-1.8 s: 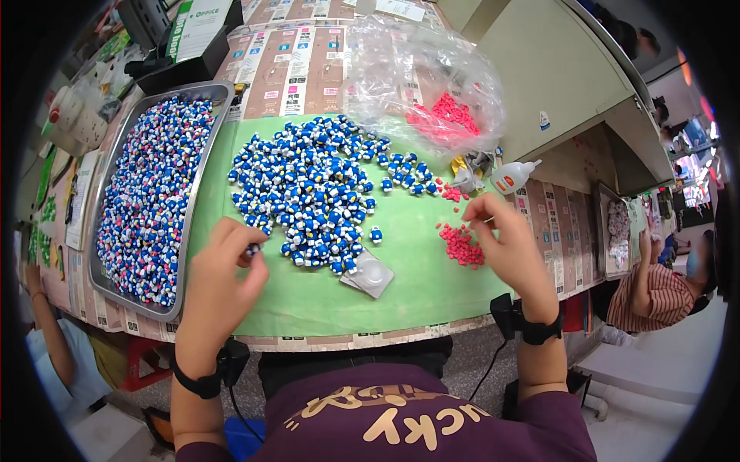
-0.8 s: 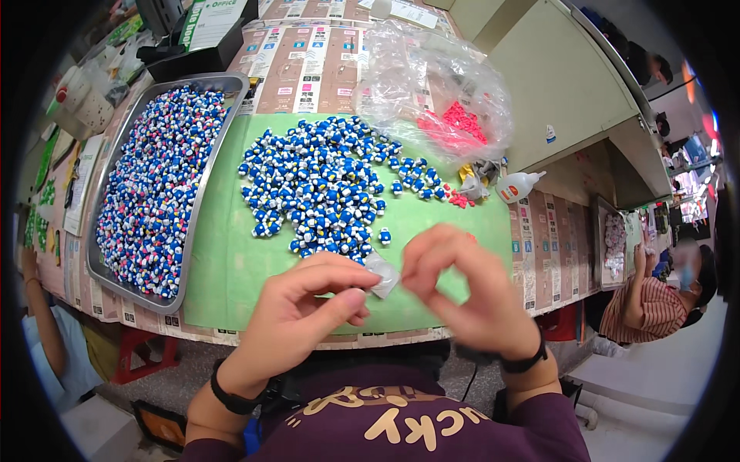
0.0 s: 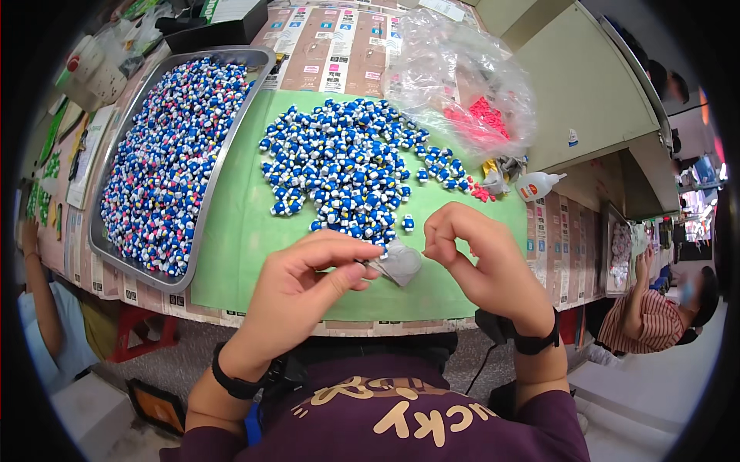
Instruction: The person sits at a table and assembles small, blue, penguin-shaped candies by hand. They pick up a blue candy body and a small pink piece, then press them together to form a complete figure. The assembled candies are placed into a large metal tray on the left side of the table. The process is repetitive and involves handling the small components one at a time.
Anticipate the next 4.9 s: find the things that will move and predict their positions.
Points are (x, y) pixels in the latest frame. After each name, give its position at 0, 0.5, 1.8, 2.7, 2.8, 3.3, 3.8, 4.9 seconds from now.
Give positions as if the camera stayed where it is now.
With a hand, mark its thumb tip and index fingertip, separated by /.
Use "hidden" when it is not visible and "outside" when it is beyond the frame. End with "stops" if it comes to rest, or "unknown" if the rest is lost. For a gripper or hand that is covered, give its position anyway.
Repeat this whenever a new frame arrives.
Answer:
blue penguin candy: hidden hidden hidden hidden hidden hidden (339, 253) (403, 282)
left hand: (361, 270)/(377, 252) (361, 277)/(358, 249) (152, 200)/(142, 199) (343, 256)/(352, 241) (386, 279)/(398, 270) (398, 290)/(405, 286) (340, 266)/(346, 238) (393, 307)/(397, 294)
right hand: (446, 259)/(446, 252) (427, 252)/(441, 252) (471, 219)/(475, 216) (449, 257)/(480, 256) (427, 278)/(460, 279) (424, 287)/(452, 294) (426, 254)/(432, 250) (408, 293)/(458, 280)

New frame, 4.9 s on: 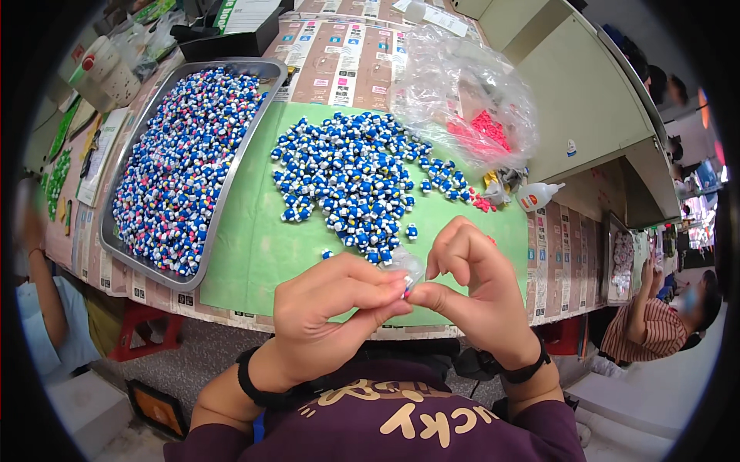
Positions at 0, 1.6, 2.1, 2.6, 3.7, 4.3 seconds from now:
blue penguin candy: hidden hidden hidden (346, 259) (400, 272) hidden
left hand: (396, 308)/(400, 295) (388, 289)/(401, 272) (396, 301)/(405, 297) (335, 263)/(351, 244) (394, 293)/(390, 279) (180, 211)/(169, 197)
right hand: (410, 295)/(457, 282) (422, 290)/(449, 299) (419, 320)/(428, 319) (441, 263)/(437, 265) (405, 282)/(436, 286) (500, 221)/(514, 221)

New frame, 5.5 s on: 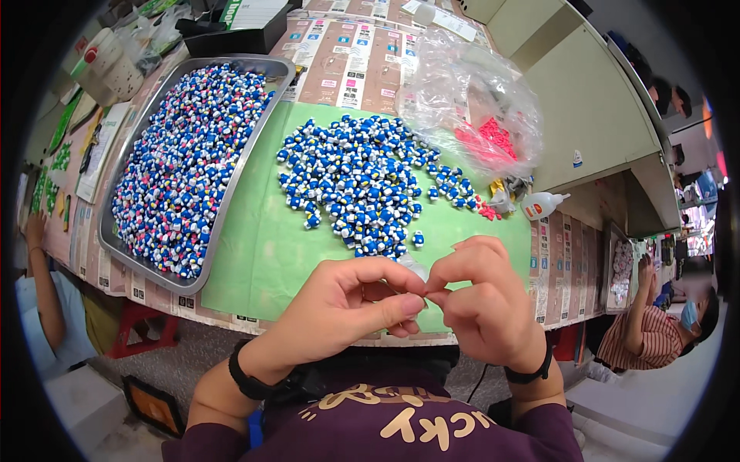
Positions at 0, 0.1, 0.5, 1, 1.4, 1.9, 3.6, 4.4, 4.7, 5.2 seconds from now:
blue penguin candy: hidden hidden hidden (398, 286) (358, 268) (392, 272) hidden hidden hidden hidden
small pink piece: hidden hidden (431, 303) (424, 295) (417, 287) (408, 277) hidden hidden hidden hidden
left hand: (408, 302)/(419, 288) (408, 306)/(419, 294) (415, 311)/(423, 305) (400, 294)/(412, 276) (355, 278)/(365, 252) (386, 287)/(387, 262) (341, 283)/(344, 266) (353, 269)/(356, 270) (365, 275)/(364, 279) (379, 292)/(381, 293)
right hand: (438, 306)/(447, 306) (434, 311)/(445, 312) (438, 304)/(461, 305) (445, 290)/(454, 286) (439, 265)/(429, 263) (419, 279)/(450, 282) (455, 262)/(456, 256) (386, 308)/(402, 312) (396, 312)/(410, 317) (412, 321)/(418, 322)

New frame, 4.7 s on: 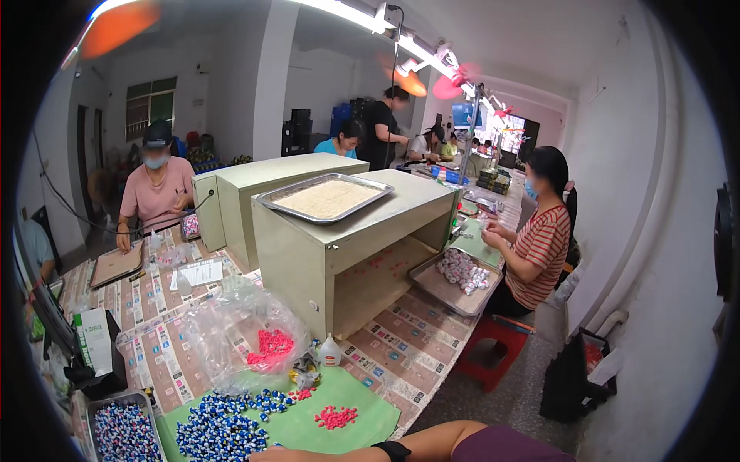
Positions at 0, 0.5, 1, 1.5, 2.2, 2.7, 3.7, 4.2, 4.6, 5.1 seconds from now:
right hand: outside outside outside (293, 448)/(295, 445) (303, 451)/(301, 448) (302, 448)/(295, 451) outside (285, 457)/(290, 441) (328, 413)/(327, 411) (326, 426)/(324, 424)

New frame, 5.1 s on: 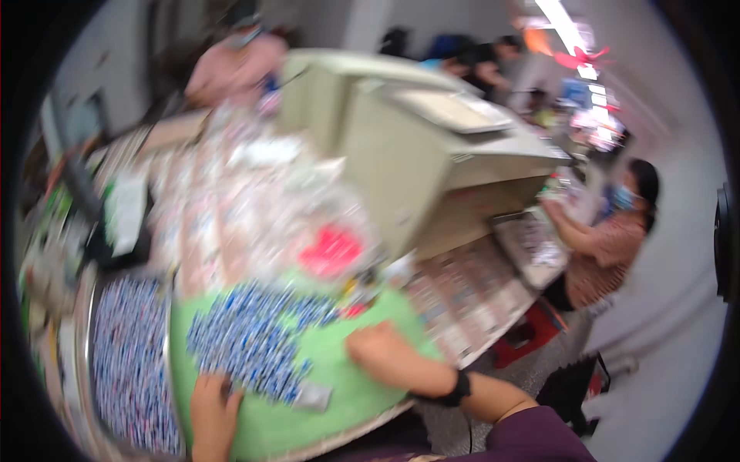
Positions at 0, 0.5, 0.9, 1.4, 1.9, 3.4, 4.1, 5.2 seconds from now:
blue penguin candy: hidden hidden hidden hidden (257, 412) (296, 419) hidden hidden
left hand: (241, 393)/(232, 383) (245, 400)/(248, 393) (292, 415)/(297, 413) (296, 420)/(288, 413) (262, 419)/(258, 402) (298, 428)/(286, 424) (206, 391)/(197, 376) (254, 415)/(253, 400)
right hand: (364, 356)/(363, 353) (332, 374)/(331, 376) (314, 436)/(316, 435) (308, 414)/(315, 410) (340, 379)/(332, 386) (305, 412)/(324, 402) (380, 337)/(376, 338) (372, 359)/(368, 358)

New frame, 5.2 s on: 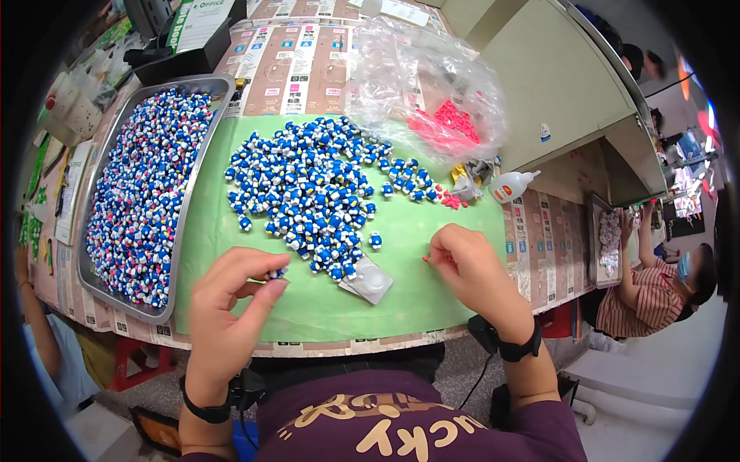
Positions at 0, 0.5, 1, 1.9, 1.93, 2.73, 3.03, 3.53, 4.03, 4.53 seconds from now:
blue penguin candy: (276, 274) (290, 286) (280, 283) hidden hidden (312, 289) (318, 285) (345, 293) (348, 320) hidden
small pink piece: hidden hidden hidden (371, 342) (371, 343) hidden hidden (358, 298) hidden hidden
left hand: (277, 285)/(284, 263) (292, 294)/(302, 273) (278, 293)/(286, 274) (363, 343)/(368, 333) (362, 345)/(366, 335) (313, 304)/(315, 280) (314, 300)/(314, 273) (339, 312)/(333, 286) (332, 324)/(326, 320) (151, 230)/(138, 214)
right hand: (441, 260)/(441, 256) (469, 216)/(473, 211) (460, 212)/(464, 208) (381, 344)/(403, 343) (379, 345)/(402, 343) (406, 271)/(399, 275) (406, 268)/(398, 272) (367, 301)/(404, 319) (383, 292)/(418, 291) (446, 216)/(448, 214)

